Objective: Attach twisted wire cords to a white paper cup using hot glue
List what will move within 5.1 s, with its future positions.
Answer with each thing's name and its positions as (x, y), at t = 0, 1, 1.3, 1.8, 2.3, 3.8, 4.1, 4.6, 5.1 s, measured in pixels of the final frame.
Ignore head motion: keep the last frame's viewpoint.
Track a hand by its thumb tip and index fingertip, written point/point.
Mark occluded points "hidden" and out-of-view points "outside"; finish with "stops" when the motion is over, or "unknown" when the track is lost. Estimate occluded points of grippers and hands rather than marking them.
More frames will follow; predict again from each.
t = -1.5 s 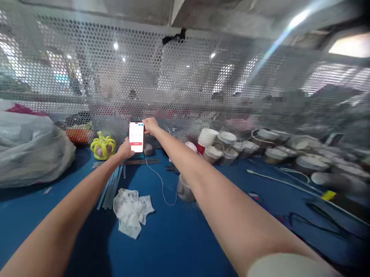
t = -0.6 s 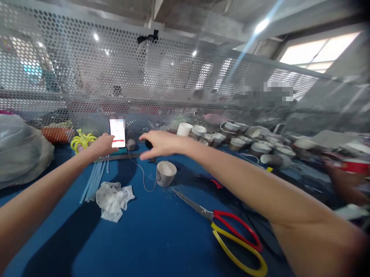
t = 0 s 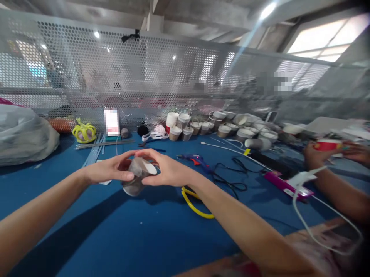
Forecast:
paper cup wrapped in grey yarn: (138, 176) (139, 178) (127, 172) (128, 181) (127, 201) (97, 180) (95, 169) (99, 188) (108, 204)
large scissors with red and yellow handles: (188, 192) (188, 192) (188, 192) (188, 192) (188, 192) (164, 185) (160, 190) (157, 188) (155, 193)
grey yarn strand: (117, 148) (117, 148) (117, 148) (117, 148) (136, 160) (129, 154) (126, 154) (123, 150) (124, 158)
left hand: (135, 176)/(145, 155) (129, 187)/(131, 156) (127, 180)/(127, 155) (132, 183)/(124, 166) (126, 187)/(121, 199) (106, 166)/(98, 172) (91, 150)/(88, 156) (100, 158)/(96, 167) (106, 178)/(105, 183)
right hand: (143, 183)/(135, 156) (141, 190)/(138, 161) (138, 185)/(138, 156) (135, 184)/(141, 184) (155, 169)/(150, 162) (172, 202)/(154, 186) (155, 214)/(151, 191) (150, 215)/(148, 185) (149, 222)/(146, 188)

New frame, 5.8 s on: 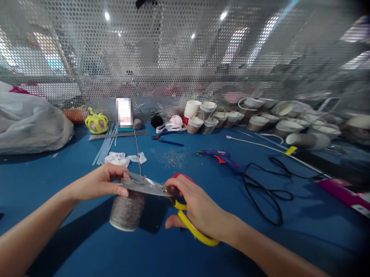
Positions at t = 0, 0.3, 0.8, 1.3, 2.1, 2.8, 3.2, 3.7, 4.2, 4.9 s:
paper cup wrapped in grey yarn: (128, 207) (131, 209) (132, 209) (143, 188) (146, 183) (171, 142) (143, 156) (142, 173) (141, 176) (134, 180)
large scissors with red and yellow handles: (174, 196) (175, 196) (177, 196) (189, 171) stops
grey yarn strand: (139, 158) (139, 158) (139, 157) (138, 148) stops
left hand: (130, 193)/(131, 189) (134, 196)/(135, 191) (135, 195)/(138, 189) (139, 191)/(133, 189) (147, 195)/(147, 166) (109, 136)/(109, 138) unknown
right hand: (165, 227)/(165, 190) (164, 225)/(167, 192) (165, 212)/(170, 192) (183, 179)/(187, 168) (151, 192)/(153, 186) (173, 139)/(175, 142) (146, 155)/(148, 155) (145, 179)/(147, 177) (147, 182)/(147, 179) (139, 191)/(139, 185)

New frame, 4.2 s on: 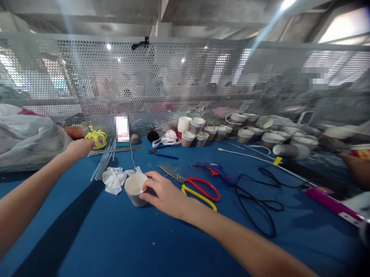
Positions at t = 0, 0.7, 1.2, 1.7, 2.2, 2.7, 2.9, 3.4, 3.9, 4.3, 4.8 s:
paper cup wrapped in grey yarn: (137, 189) (130, 194) (130, 192) (130, 193) (130, 193) (130, 193) (129, 191) (136, 173) stops
thin silver wire strands: hidden hidden hidden hidden hidden (159, 167) (179, 190) (153, 197) (161, 188) (170, 200) (159, 195)
left hand: (92, 146)/(92, 149) (108, 154)/(109, 156) (115, 159)/(112, 159) (97, 149)/(95, 150) (107, 151)/(106, 151) (142, 177)/(142, 184) (133, 201)/(142, 177) (141, 182)/(145, 158) (133, 186)/(138, 184) (138, 192)/(145, 195) (142, 194)/(149, 203)
right hand: (141, 195)/(142, 192) (134, 204)/(134, 198) (127, 198)/(126, 179) (148, 188)/(147, 181) (150, 193)/(149, 189) (185, 142)/(176, 148) (208, 144)/(202, 155) (187, 158)/(183, 165) (190, 159)/(187, 162) (188, 170)/(182, 173) (174, 178)/(167, 177)

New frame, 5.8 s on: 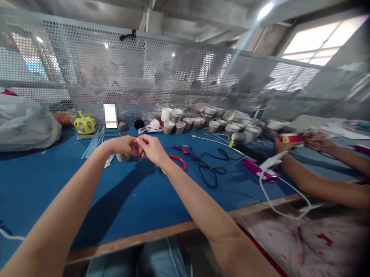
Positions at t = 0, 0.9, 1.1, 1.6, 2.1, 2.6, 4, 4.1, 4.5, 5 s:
thin silver wire strands: (139, 145) (132, 157) (132, 162) (132, 162) (130, 164) (129, 162) (115, 150) (120, 154) stops
left hand: (136, 158)/(139, 154) (131, 153)/(132, 155) (130, 153)/(130, 154) (130, 157)/(128, 157) (128, 152)/(126, 153) (125, 147)/(122, 149) (106, 130)/(101, 131) (109, 133)/(104, 134) (111, 135)/(106, 137) (109, 136)/(105, 137)
right hand: (137, 142)/(135, 146) (129, 158)/(127, 165) (130, 158)/(128, 166) (128, 161)/(127, 170) (128, 159)/(126, 167) (125, 163)/(127, 168) (126, 161)/(124, 166) (123, 166)/(125, 163) (126, 166)/(126, 165) (128, 166)/(126, 168)

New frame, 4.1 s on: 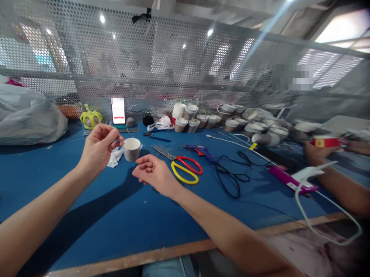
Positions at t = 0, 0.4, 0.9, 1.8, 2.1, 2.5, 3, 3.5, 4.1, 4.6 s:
thin silver wire strands: (130, 155) (130, 156) (131, 156) (131, 155) (132, 155) (137, 161) (140, 160) (136, 147) (148, 162) (147, 157)
small pliers with dark blue handles: (153, 137) (153, 137) (153, 137) (153, 137) (153, 137) (153, 137) (153, 137) (156, 108) (157, 148) (172, 137)
left hand: (118, 130)/(112, 131) (120, 133)/(113, 135) (118, 134)/(113, 135) (117, 133)/(112, 135) (119, 134)/(115, 131) (135, 164)/(138, 169) (140, 161)/(137, 171) (137, 146)/(133, 150) (149, 162)/(146, 174) (144, 153)/(146, 161)
right hand: (133, 171)/(135, 166) (136, 169)/(136, 167) (138, 169)/(136, 170) (140, 167)/(141, 172) (141, 166)/(143, 174) (140, 156)/(141, 161) (156, 139)/(157, 136) (162, 114)/(166, 120) (155, 148)/(148, 149) (160, 146)/(155, 145)

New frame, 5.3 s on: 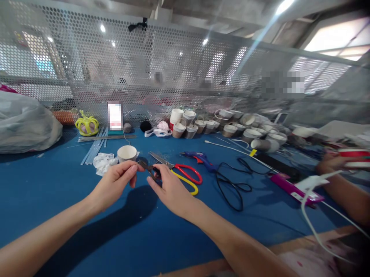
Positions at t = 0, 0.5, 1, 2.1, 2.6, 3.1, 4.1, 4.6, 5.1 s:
thin silver wire strands: (137, 165) (138, 169) (137, 168) (136, 167) (136, 171) (136, 171) (136, 171) (134, 176) (120, 190)
small pliers with dark blue handles: (151, 170) (151, 173) (152, 174) (151, 173) (151, 175) (150, 177) (150, 176) (150, 179) (154, 177)
left hand: (137, 166)/(143, 172) (139, 169)/(143, 182) (139, 169)/(139, 181) (137, 170)/(139, 178) (136, 174)/(134, 183) (137, 175)/(135, 185) (139, 173)/(138, 178) (135, 179)/(135, 185) (132, 173)/(134, 179)
right hand: (149, 178)/(150, 169) (148, 183)/(147, 172) (149, 181)/(148, 175) (148, 180)/(150, 175) (146, 185)/(148, 176) (147, 183)/(150, 179) (145, 184)/(149, 179) (146, 186)/(149, 182) (147, 182)/(153, 184)

